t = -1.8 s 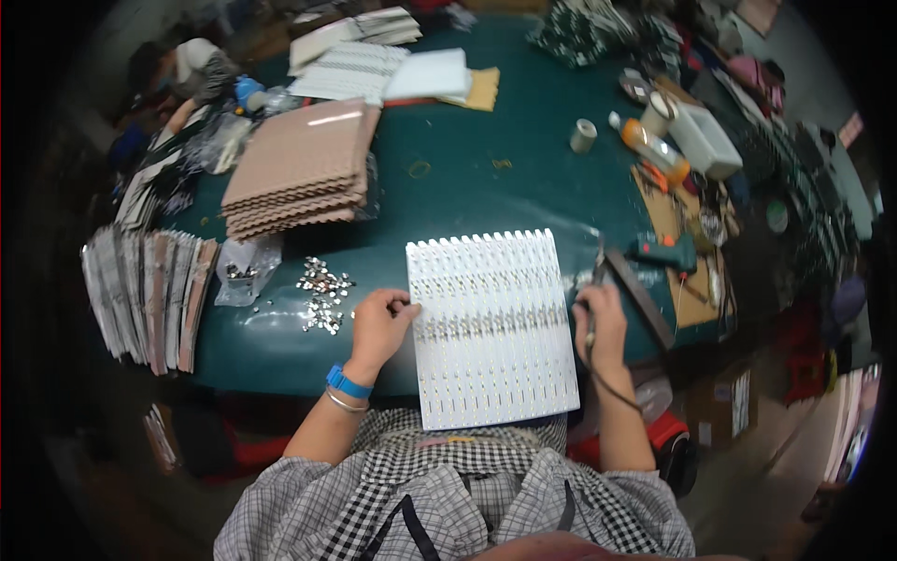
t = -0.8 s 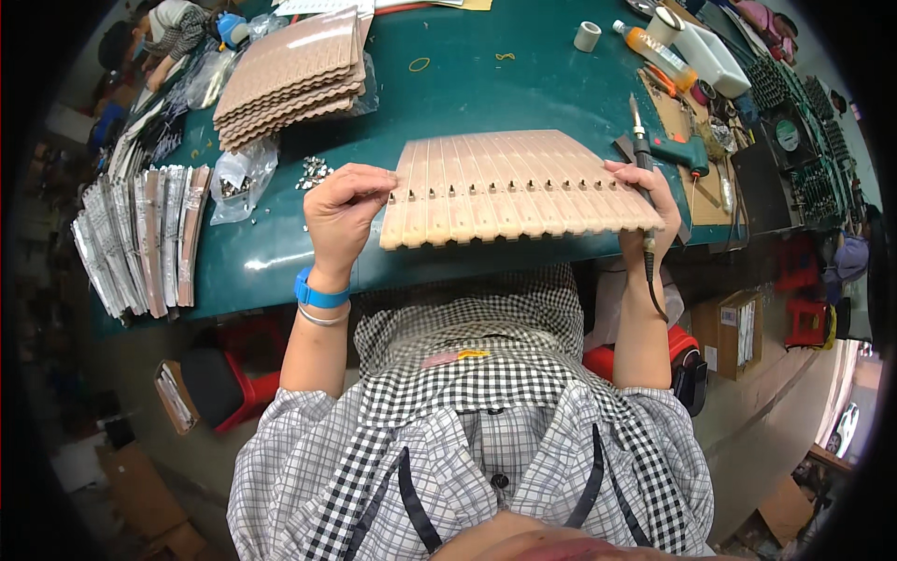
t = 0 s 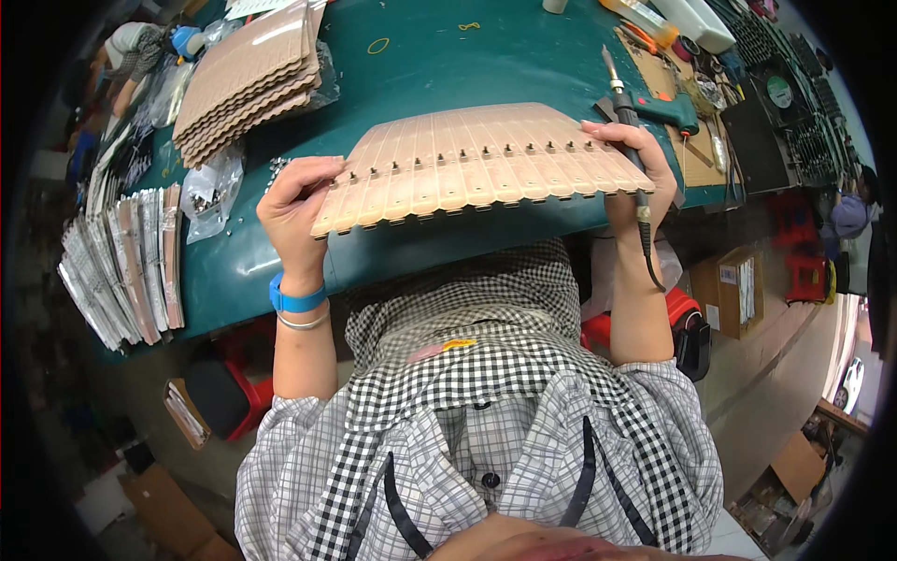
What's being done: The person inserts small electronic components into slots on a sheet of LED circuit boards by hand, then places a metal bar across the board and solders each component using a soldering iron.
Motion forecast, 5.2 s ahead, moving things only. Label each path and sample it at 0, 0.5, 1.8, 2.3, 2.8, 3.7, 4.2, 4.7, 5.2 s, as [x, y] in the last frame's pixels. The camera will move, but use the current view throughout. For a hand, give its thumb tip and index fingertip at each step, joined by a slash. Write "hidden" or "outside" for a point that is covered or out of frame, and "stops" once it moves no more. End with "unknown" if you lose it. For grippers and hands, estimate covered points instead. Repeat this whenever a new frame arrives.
LED circuit board sheet, white front and copper back: [474, 154] [471, 152] [440, 170] [469, 160] [470, 108] [456, 105] [461, 103] [510, 142] [497, 123]
soldering iron: [631, 133] [628, 133] [597, 151] [636, 155] [648, 179] [639, 173] [656, 178] [668, 164] [657, 144]
left hand: [337, 182]/[338, 165] [329, 182]/[326, 164] [273, 222]/[288, 213] [339, 239]/[336, 190] [381, 226]/[362, 192] [374, 218]/[351, 193] [368, 222]/[341, 190] [377, 202]/[369, 165] [330, 159]/[352, 145]
right hand: [602, 139]/[602, 126] [594, 143]/[599, 128] [561, 174]/[567, 160] [606, 177]/[623, 151] [598, 185]/[633, 145] [588, 190]/[624, 151] [618, 204]/[646, 177] [641, 174]/[655, 149] [619, 158]/[640, 130]

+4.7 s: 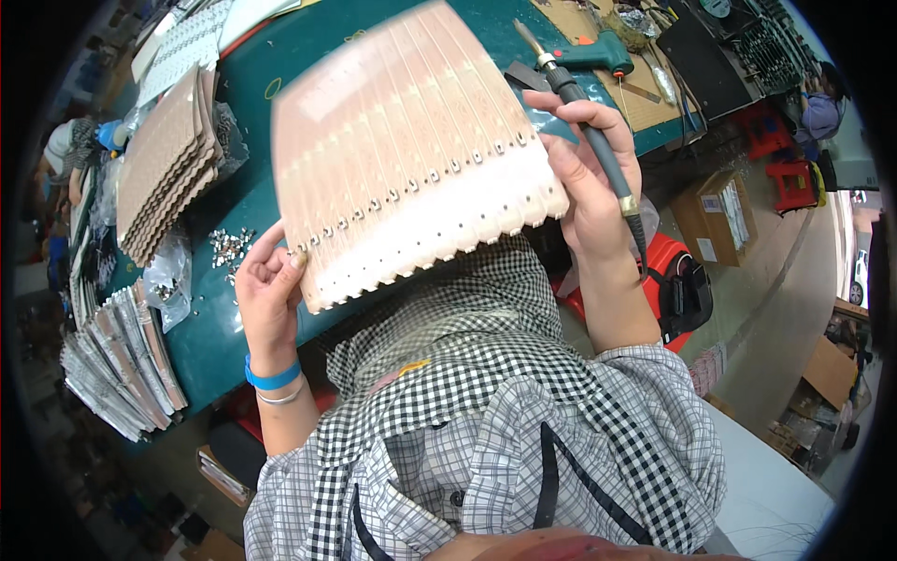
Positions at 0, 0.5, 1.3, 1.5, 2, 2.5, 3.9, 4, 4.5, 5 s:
LED circuit board sheet, white front and copper back: [406, 154] [384, 140] [379, 150] [379, 144] [334, 52] [328, 56] [334, 44] [333, 43] [345, 35] [345, 35]
soldering iron: [584, 123] [563, 105] [560, 109] [596, 128] [509, 31] [457, 27] [417, 33] [415, 32] [707, 85] [682, 64]
left hand: [301, 256]/[287, 219] [246, 229]/[264, 206] [248, 229]/[266, 200] [276, 210]/[292, 180] [247, 143]/[278, 130] [111, 260]/[122, 243] [125, 248]/[134, 253] [126, 243]/[135, 251] [124, 241]/[126, 244] [130, 239]/[129, 236]
right hand: [554, 145]/[563, 111] [521, 136]/[537, 95] [529, 134]/[532, 119] [592, 166]/[602, 127] [458, 28]/[471, 12] [425, 48]/[435, 23] [409, 57]/[406, 35] [407, 55]/[402, 34] [722, 90]/[717, 97] [705, 73]/[689, 71]

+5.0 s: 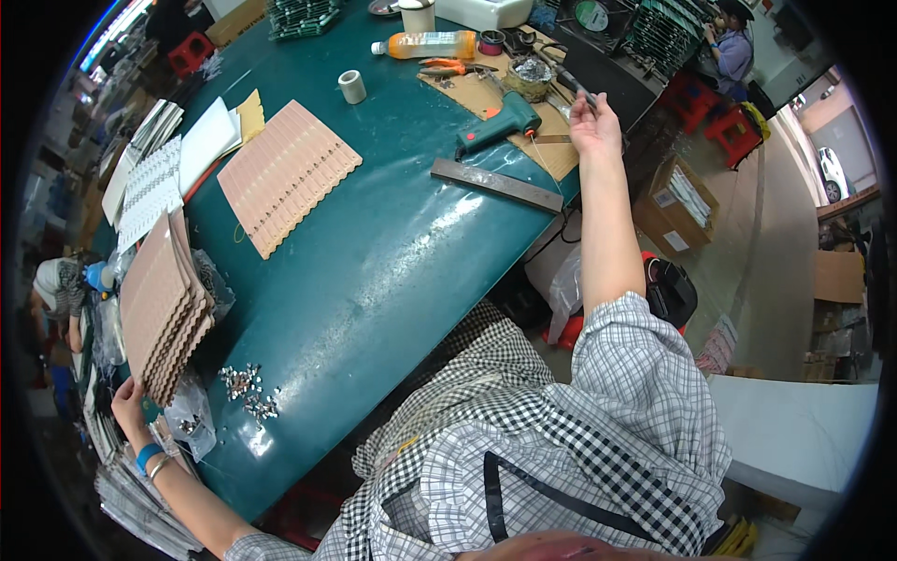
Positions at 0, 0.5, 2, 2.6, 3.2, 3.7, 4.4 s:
copper-backed LED circuit board sheet: [150, 292] [150, 292] [150, 292] [158, 283] [145, 293] [223, 278] [378, 280]
soldering iron: [582, 93] [544, 142] [554, 61] hidden hidden hidden hidden
left hand: [138, 377]/[136, 373] [137, 372]/[136, 372] [138, 366]/[135, 379] [150, 359]/[145, 363] [145, 367]/[135, 363] [210, 412]/[196, 398] [288, 383]/[276, 380]
right hand: [604, 91]/[590, 95] [582, 137]/[574, 145] [577, 62]/[568, 63] [368, 96]/[356, 97] [177, 263]/[182, 254] [309, 243]/[296, 198] [487, 276]/[463, 257]

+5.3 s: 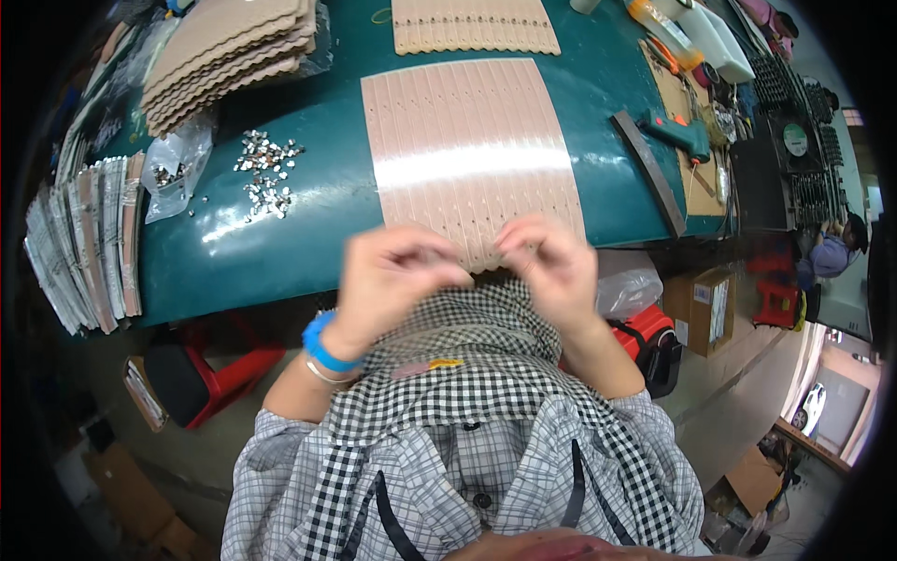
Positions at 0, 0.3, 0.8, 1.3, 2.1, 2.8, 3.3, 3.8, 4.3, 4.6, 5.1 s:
small metal component: [499, 252] [576, 210] [575, 193] [572, 192] [567, 194] [570, 203] stops
small metal component: hidden hidden hidden [283, 209] [327, 226] [457, 254] [520, 219] [563, 197] [556, 199] [560, 201] hidden
small metal component: hidden hidden hidden hidden hidden hidden hidden [288, 191] [278, 194] [353, 203] [469, 258]
left hand: [456, 274]/[449, 260] [274, 201]/[262, 193] [276, 202]/[265, 202] [275, 209]/[263, 206] [315, 234]/[319, 219] [435, 253]/[440, 246] [425, 232]/[433, 218] [283, 196]/[276, 188] [274, 194]/[266, 193] [342, 213]/[346, 200] [459, 260]/[452, 246]
right hand: [506, 249]/[505, 246] [587, 215]/[588, 210] [583, 200]/[585, 195] [580, 196]/[583, 192] [575, 199]/[575, 193] [464, 274]/[477, 264] [552, 212]/[549, 205] [574, 202]/[575, 197] [568, 203]/[568, 199] [572, 206]/[572, 195] [481, 252]/[480, 245]

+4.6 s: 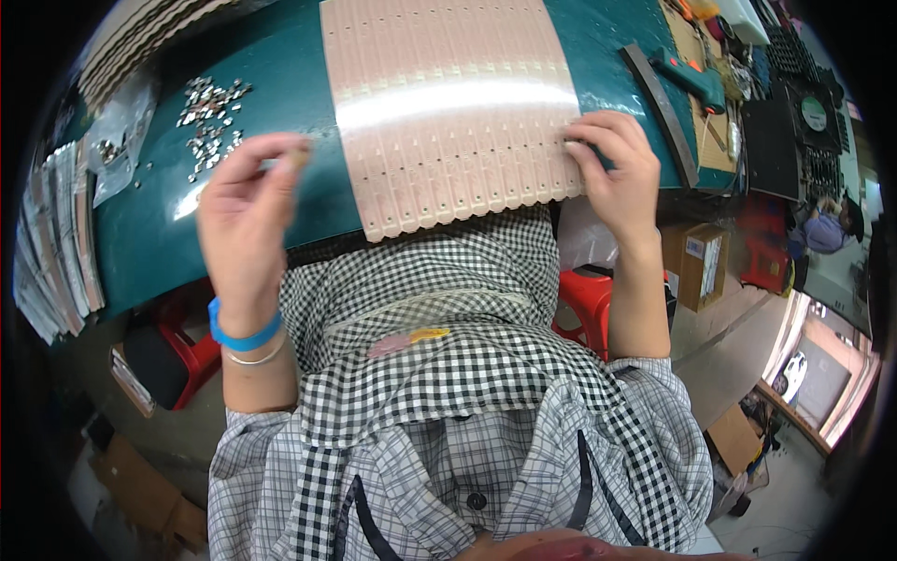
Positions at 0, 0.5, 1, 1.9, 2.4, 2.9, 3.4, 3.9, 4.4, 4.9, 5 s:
small metal component: [307, 143] [456, 205] [564, 133] [543, 139] [541, 146] hidden hidden hidden hidden hidden hidden
small metal component: hidden hidden [246, 140] [297, 150] [480, 232] [546, 165] [540, 141] [528, 141] hidden hidden hidden
small metal component: hidden hidden hidden hidden hidden hidden hidden [215, 154] [340, 170] [432, 198] [435, 198]
left hand: [294, 157]/[299, 140] [442, 207]/[433, 188] [243, 141]/[237, 136] [287, 156]/[288, 150] [461, 228]/[473, 231] [409, 204]/[418, 193] [220, 153]/[213, 144] [212, 157]/[205, 152] [320, 166]/[338, 160] [422, 186]/[442, 197] [425, 197]/[447, 201]
right hand: [578, 145]/[579, 133] [471, 196]/[469, 187] [576, 137]/[577, 131] [556, 141]/[558, 134] [491, 243]/[503, 217] [547, 171]/[551, 161] [547, 143]/[548, 139] [540, 144]/[542, 140] [497, 169]/[496, 153] [438, 205]/[437, 186] [445, 212]/[444, 194]

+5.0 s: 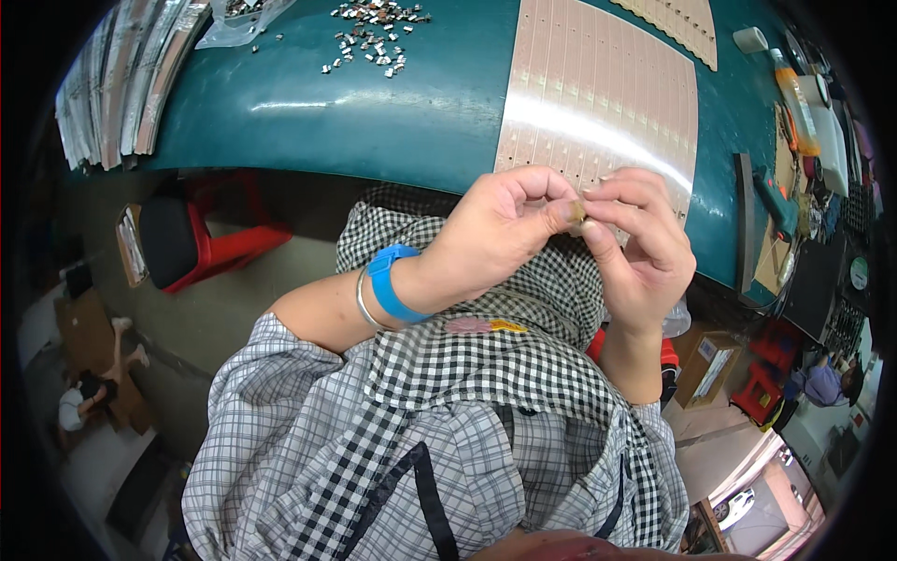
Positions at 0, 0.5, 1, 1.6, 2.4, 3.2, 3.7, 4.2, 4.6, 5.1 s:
small metal component: [582, 205] [644, 190] [642, 191] [637, 189] hidden hidden hidden hidden hidden hidden
small metal component: hidden hidden [416, 85] [485, 111] [594, 200] [631, 186] [625, 186] [632, 189] hidden hidden
small metal component: hidden hidden hidden hidden hidden [415, 64] [442, 76] [537, 149] [581, 207] [621, 185]
left hand: [579, 200]/[588, 212] [395, 63]/[383, 54] [410, 81]/[403, 68] [464, 115]/[480, 102] [582, 201]/[605, 202] [407, 67]/[404, 55] [433, 82]/[434, 66] [518, 152]/[538, 135] [558, 198]/[567, 166] [416, 61]/[410, 53]
right hand: [580, 220]/[593, 205] [649, 199]/[653, 194] [648, 199]/[652, 193] [646, 199]/[649, 195] [587, 214]/[603, 204] [640, 192]/[643, 188] [634, 190]/[637, 189] [642, 193]/[645, 183] [584, 212]/[593, 199] [626, 193]/[633, 189]

